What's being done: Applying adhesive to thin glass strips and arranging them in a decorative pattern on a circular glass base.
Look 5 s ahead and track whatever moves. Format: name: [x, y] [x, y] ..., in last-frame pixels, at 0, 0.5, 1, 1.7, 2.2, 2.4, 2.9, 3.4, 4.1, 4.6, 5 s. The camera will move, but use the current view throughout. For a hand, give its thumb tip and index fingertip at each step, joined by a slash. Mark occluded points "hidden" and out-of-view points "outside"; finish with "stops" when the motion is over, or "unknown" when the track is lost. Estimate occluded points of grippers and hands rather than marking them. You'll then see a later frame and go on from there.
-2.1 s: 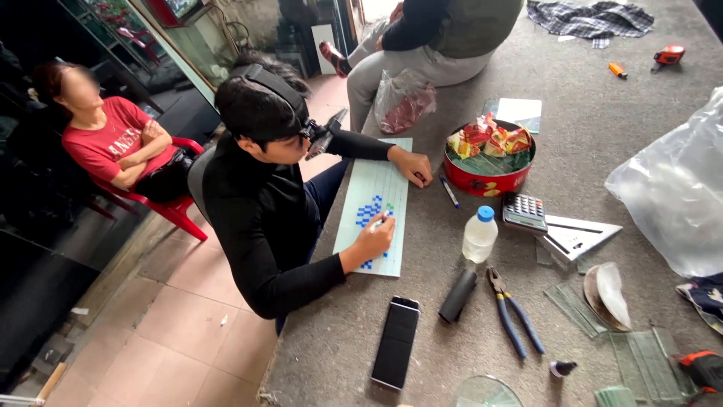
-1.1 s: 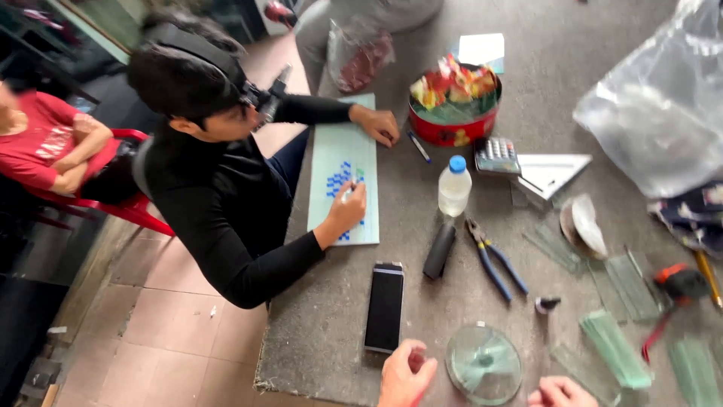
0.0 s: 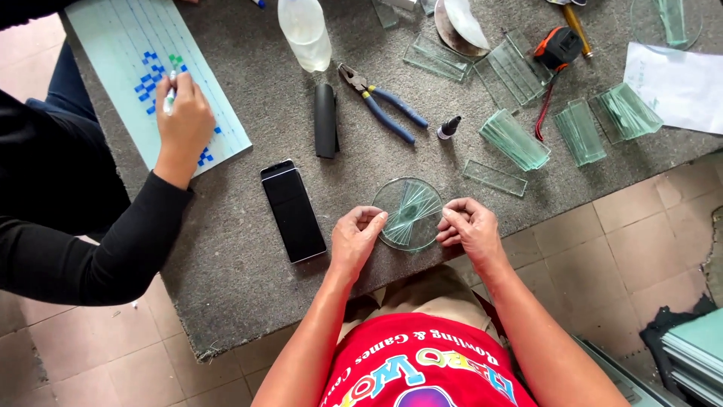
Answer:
left hand: [387, 216]/[383, 213] [392, 221]/[385, 216] [396, 219]/[389, 219] [395, 220]/[388, 221] [395, 219]/[388, 220] [391, 214]/[387, 218] [393, 220]/[387, 218] [392, 222]/[386, 218] [374, 248]/[367, 239] [354, 257]/[346, 248] [478, 229]/[468, 219]
right hand: [444, 210]/[444, 208] [439, 205]/[439, 208] [426, 207]/[435, 212] [425, 206]/[436, 211] [425, 206]/[436, 211] [429, 200]/[437, 209] [442, 199]/[439, 208] [446, 203]/[438, 207] [490, 231]/[485, 240] [513, 156]/[533, 134] [518, 145]/[530, 128]

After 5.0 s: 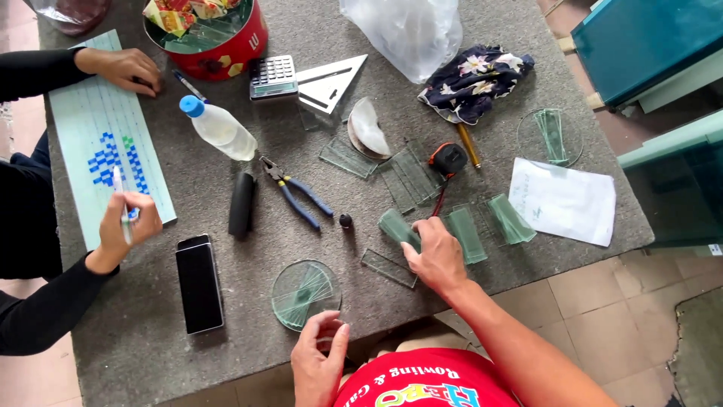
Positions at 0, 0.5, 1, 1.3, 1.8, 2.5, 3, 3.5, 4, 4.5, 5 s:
clear rectangular glass strip: [404, 230] [386, 315] [368, 334] [354, 334] [322, 317] [298, 302] stops
left hand: [343, 328]/[338, 316] [382, 314]/[384, 305] [349, 329]/[346, 324] [322, 334]/[324, 320] [281, 322]/[286, 312] [266, 298]/[270, 292] [268, 300]/[272, 294] stops
right hand: [404, 246]/[415, 232] [396, 327]/[397, 314] [391, 330]/[398, 337] [381, 330]/[389, 337] [355, 314]/[362, 325] [332, 311]/[331, 316] stops

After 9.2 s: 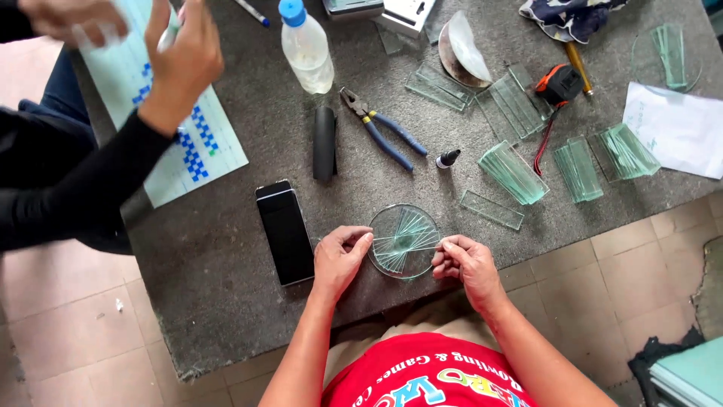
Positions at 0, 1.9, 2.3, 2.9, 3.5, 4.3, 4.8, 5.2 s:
right hand: [446, 244]/[436, 249] [463, 245]/[465, 237] [459, 242]/[458, 234] [438, 254]/[440, 224] [437, 248]/[438, 220] [434, 249]/[436, 223] [434, 252]/[437, 226] [433, 258]/[434, 235]

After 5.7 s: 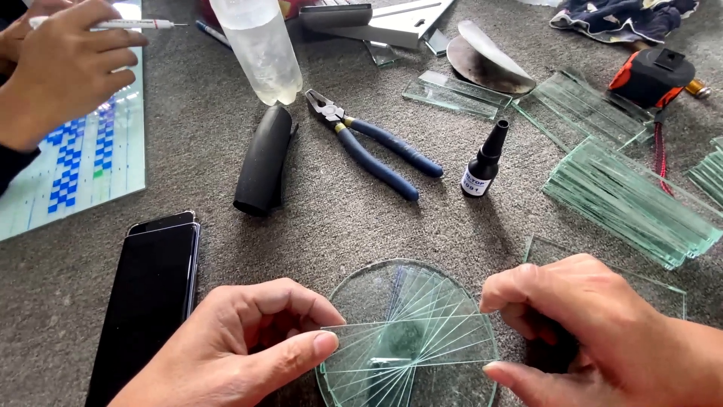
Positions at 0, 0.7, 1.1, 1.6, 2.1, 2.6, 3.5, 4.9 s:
clear rectangular glass strip: [407, 343] [406, 337] [421, 335] [429, 330] [418, 334] [415, 338] [419, 345] [327, 240]
small black adhesive bottle: [479, 176] [479, 176] [479, 176] [479, 176] [479, 176] [479, 176] [484, 185] [511, 208]
black conical bottle cap: [495, 138] [495, 138] [495, 138] [495, 138] [495, 138] [495, 138] [493, 151] [474, 236]
left hand: [335, 343]/[345, 340] [334, 342]/[345, 334] [347, 327]/[352, 334] [340, 304]/[350, 329] [342, 323]/[357, 332] [344, 340]/[353, 335] [399, 390]/[373, 312] [319, 251]/[294, 236]
right hand: [491, 373]/[486, 312] [491, 366]/[485, 308] [497, 367]/[497, 305] [506, 359]/[501, 291] [502, 366]/[495, 305] [504, 367]/[494, 310] [474, 195]/[483, 184] [489, 238]/[472, 187]

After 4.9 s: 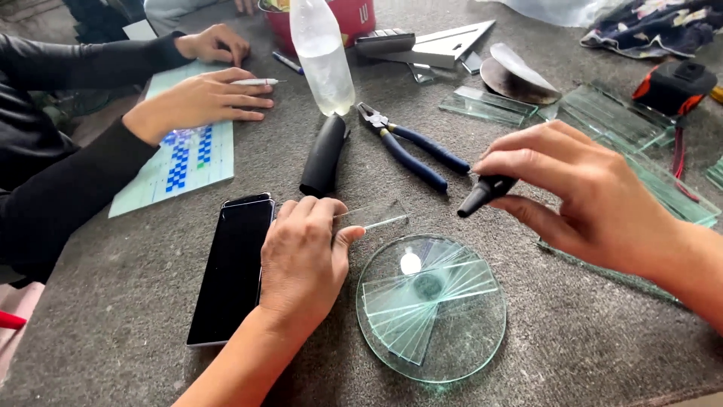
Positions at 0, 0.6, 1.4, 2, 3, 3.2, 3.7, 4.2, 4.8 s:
small black adhesive bottle: [504, 181] [499, 198] [491, 194] [470, 205] [503, 248] [500, 251] [496, 254] [492, 255] [489, 255]
black conical bottle cap: [474, 200] [444, 206] [447, 193] [424, 203] [369, 208] [368, 211] [369, 216] stops
left hand: [361, 227]/[343, 214] [429, 215]/[428, 180] [437, 201]/[428, 180] [414, 184]/[381, 214] [373, 211]/[369, 207] [375, 212]/[371, 214] [382, 212]/[376, 220] stops
right hand: [492, 208]/[478, 169] [474, 223]/[451, 183] [476, 223]/[462, 181] [469, 229]/[454, 186] [515, 279]/[491, 235] [507, 286]/[488, 241] [506, 287]/[485, 242] [498, 287]/[482, 245] [494, 287]/[478, 246]

